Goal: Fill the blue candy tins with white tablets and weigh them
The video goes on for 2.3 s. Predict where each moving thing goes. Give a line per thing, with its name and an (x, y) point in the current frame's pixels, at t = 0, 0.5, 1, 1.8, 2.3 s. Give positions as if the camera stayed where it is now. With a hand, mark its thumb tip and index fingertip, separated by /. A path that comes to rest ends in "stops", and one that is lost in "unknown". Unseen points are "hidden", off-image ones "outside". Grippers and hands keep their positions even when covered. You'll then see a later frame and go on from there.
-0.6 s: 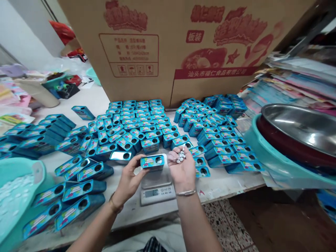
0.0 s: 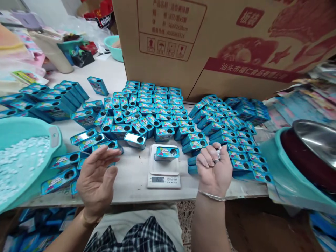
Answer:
handful of white tablets: (218, 153) (208, 145) (193, 142) (226, 157) (218, 157)
left hand: (116, 164)/(107, 147) (150, 167)/(145, 147) (175, 157)/(176, 146) (136, 168)/(133, 154) (158, 164)/(157, 144)
right hand: (224, 145)/(221, 148) (214, 137)/(208, 141) (202, 131)/(194, 135) (232, 147)/(229, 152) (220, 149)/(220, 152)

